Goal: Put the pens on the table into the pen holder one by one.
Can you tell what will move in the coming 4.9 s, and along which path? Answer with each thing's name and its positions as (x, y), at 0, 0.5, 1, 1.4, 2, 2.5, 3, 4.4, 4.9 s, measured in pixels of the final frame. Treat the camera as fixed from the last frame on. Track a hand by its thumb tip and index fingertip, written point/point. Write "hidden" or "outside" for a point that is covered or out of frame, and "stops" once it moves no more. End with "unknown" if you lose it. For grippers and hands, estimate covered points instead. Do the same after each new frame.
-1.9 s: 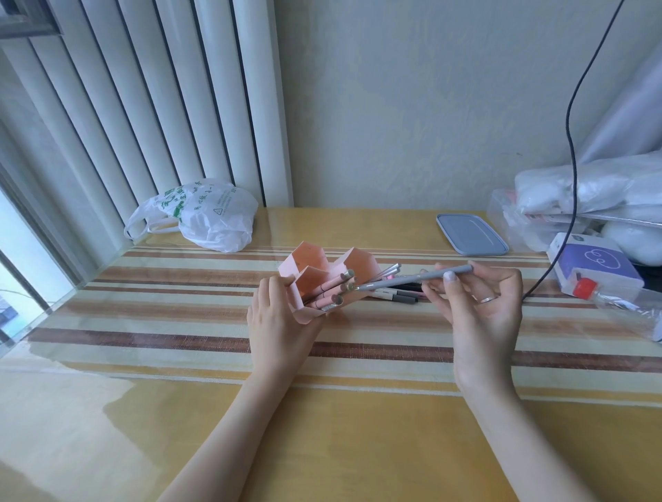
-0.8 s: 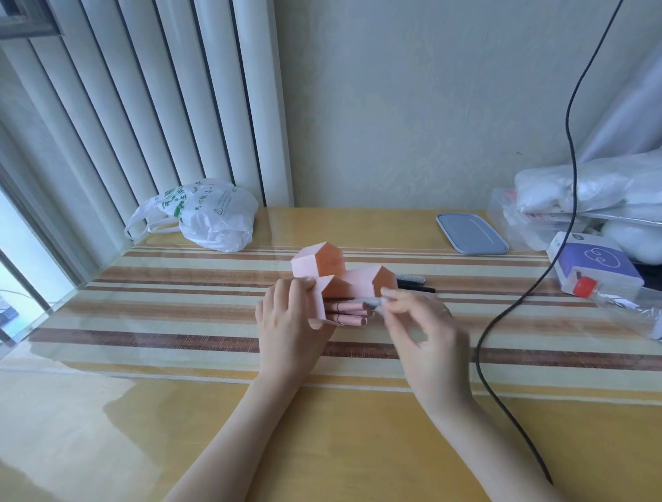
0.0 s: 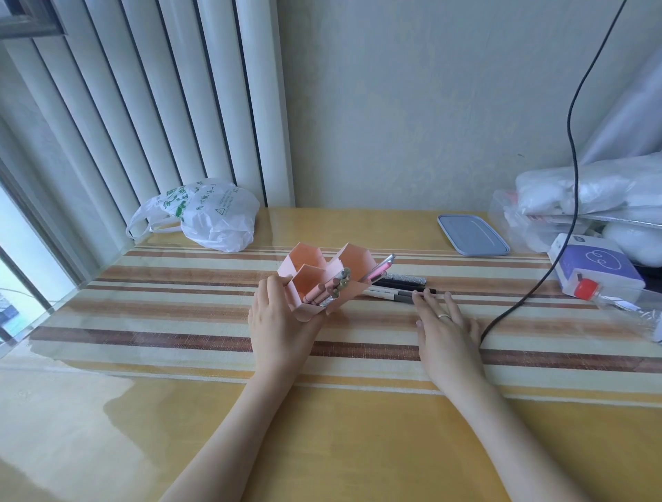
pink hexagonal pen holder: (321, 275) (320, 276) (301, 274) (309, 274) (310, 274) (292, 269) (287, 272) (304, 270) (309, 274)
white pen with gray cap: (388, 296) (384, 310) (388, 303) (383, 274) (336, 285) hidden hidden hidden hidden
white pen with gray cap: (391, 291) (391, 291) (391, 291) (391, 291) (391, 291) (391, 291) (373, 291) (369, 268) (364, 266)
left hand: (325, 310)/(291, 288) (325, 309)/(291, 289) (308, 308)/(281, 280) (318, 313)/(289, 283) (321, 306)/(289, 284) (296, 298)/(265, 281) (289, 300)/(260, 288) (310, 298)/(275, 289) (319, 304)/(290, 279)
right hand: (423, 318)/(416, 290) (409, 325)/(412, 319) (426, 293)/(422, 287) (426, 271)/(428, 263) (371, 286)/(363, 265) (413, 300)/(405, 274) (408, 310)/(402, 303) (386, 280)/(370, 270) (393, 265)/(399, 243)

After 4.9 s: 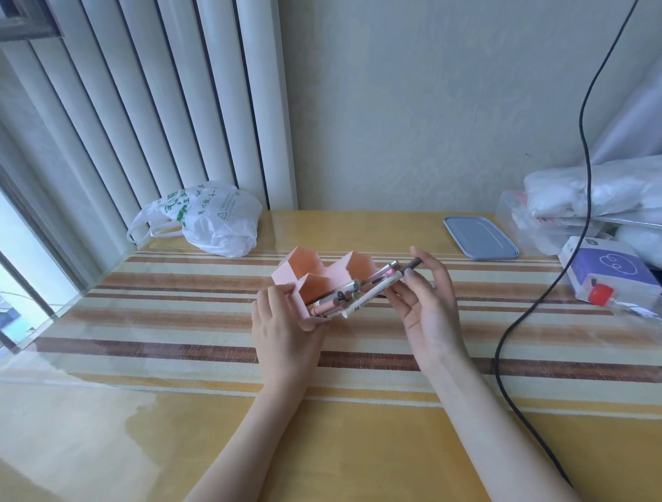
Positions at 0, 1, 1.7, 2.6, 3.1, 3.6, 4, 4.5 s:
white pen with gray cap: (381, 288) (317, 294) (304, 296) (297, 291) (317, 302) (324, 306) (314, 302) (320, 304)
thin pink and silver pen: (394, 295) (394, 295) (396, 298) (395, 276) (392, 227) (359, 265) (333, 285) (339, 288)
left hand: (325, 313)/(296, 288) (325, 315)/(293, 291) (315, 310)/(286, 293) (315, 310)/(281, 300) (333, 309)/(296, 290) (324, 322)/(298, 290) (332, 309)/(296, 290) (340, 309)/(297, 290)
right hand: (402, 273)/(408, 251) (328, 288)/(322, 285) (437, 307)/(426, 303) (437, 258)/(433, 259) (462, 204)/(481, 210) (406, 224)/(424, 236) (355, 269)/(367, 274) (433, 240)/(427, 248)

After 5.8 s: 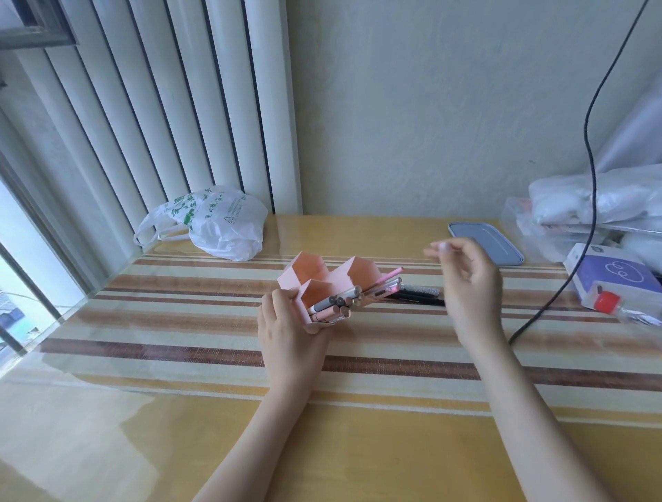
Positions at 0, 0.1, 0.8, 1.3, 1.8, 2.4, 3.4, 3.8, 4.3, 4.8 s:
white pen with gray cap: (323, 304) (323, 304) (310, 300) (318, 304) (329, 310) (343, 322) (313, 299) (314, 302) hidden hidden
thin pink and silver pen: (376, 284) (377, 284) (370, 274) (376, 279) (385, 295) hidden (379, 274) (378, 276) (383, 282) (389, 287)
black pen: (414, 300) (414, 300) (406, 300) (444, 289) (460, 298) (393, 323) (364, 286) (363, 288) (369, 293) (375, 297)
black pen: (413, 295) (413, 295) (413, 295) (413, 295) (413, 295) (413, 295) (390, 315) (418, 288) (346, 304) (335, 300)
left hand: (339, 313)/(301, 294) (338, 312)/(300, 294) (319, 319)/(292, 297) (328, 317)/(297, 295) (325, 319)/(304, 295) (330, 331)/(313, 294) (319, 320)/(293, 295) (317, 318)/(296, 294) (317, 310)/(302, 292) (326, 314)/(304, 292)
right hand: (441, 245)/(432, 250) (453, 270)/(446, 268) (445, 292)/(444, 291) (509, 269)/(515, 276) (537, 277)/(543, 303) (409, 300)/(405, 303) (418, 319)/(418, 315) (445, 276)/(452, 269) (371, 291)/(372, 292) (423, 310)/(424, 284)

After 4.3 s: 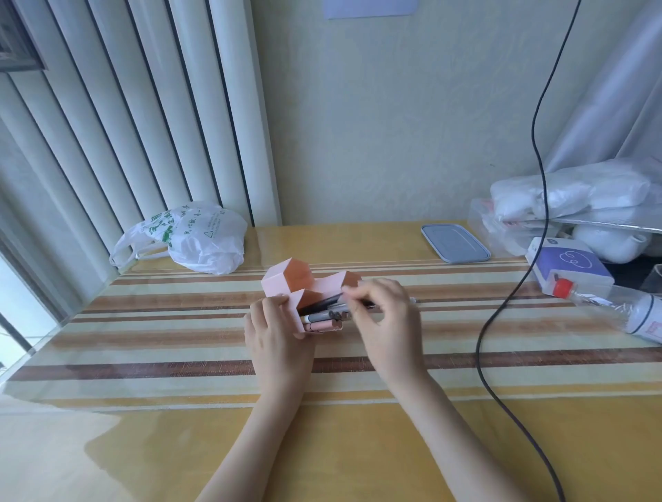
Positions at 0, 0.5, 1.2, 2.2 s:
thin pink and silver pen: (361, 283) (367, 288) (352, 273) hidden
black pen: (325, 302) (315, 300) (302, 294) (313, 295)
clear patterned pen with white cap: (381, 293) (381, 293) (393, 297) (311, 302)
right hand: (350, 292)/(351, 293) (402, 308)/(401, 283) (408, 289)/(402, 288) (327, 297)/(321, 303)

